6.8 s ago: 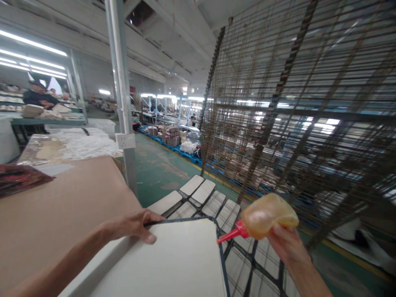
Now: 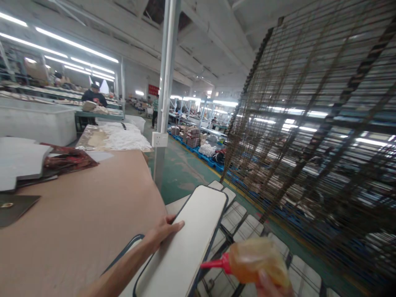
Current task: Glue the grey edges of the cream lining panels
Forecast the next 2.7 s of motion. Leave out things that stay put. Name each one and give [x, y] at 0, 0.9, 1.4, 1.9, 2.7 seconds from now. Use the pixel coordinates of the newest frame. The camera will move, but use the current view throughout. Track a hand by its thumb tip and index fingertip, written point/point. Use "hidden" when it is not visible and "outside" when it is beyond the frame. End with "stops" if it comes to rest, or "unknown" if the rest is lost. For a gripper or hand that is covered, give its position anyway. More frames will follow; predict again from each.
glue squeeze bottle with red nozzle: [255, 261] hidden hidden hidden [257, 241]
cream lining panel with grey edge: [184, 242] [194, 222] [195, 223] [197, 225] [208, 250]
left hand: [188, 221]/[189, 222] [187, 208]/[183, 212] unknown

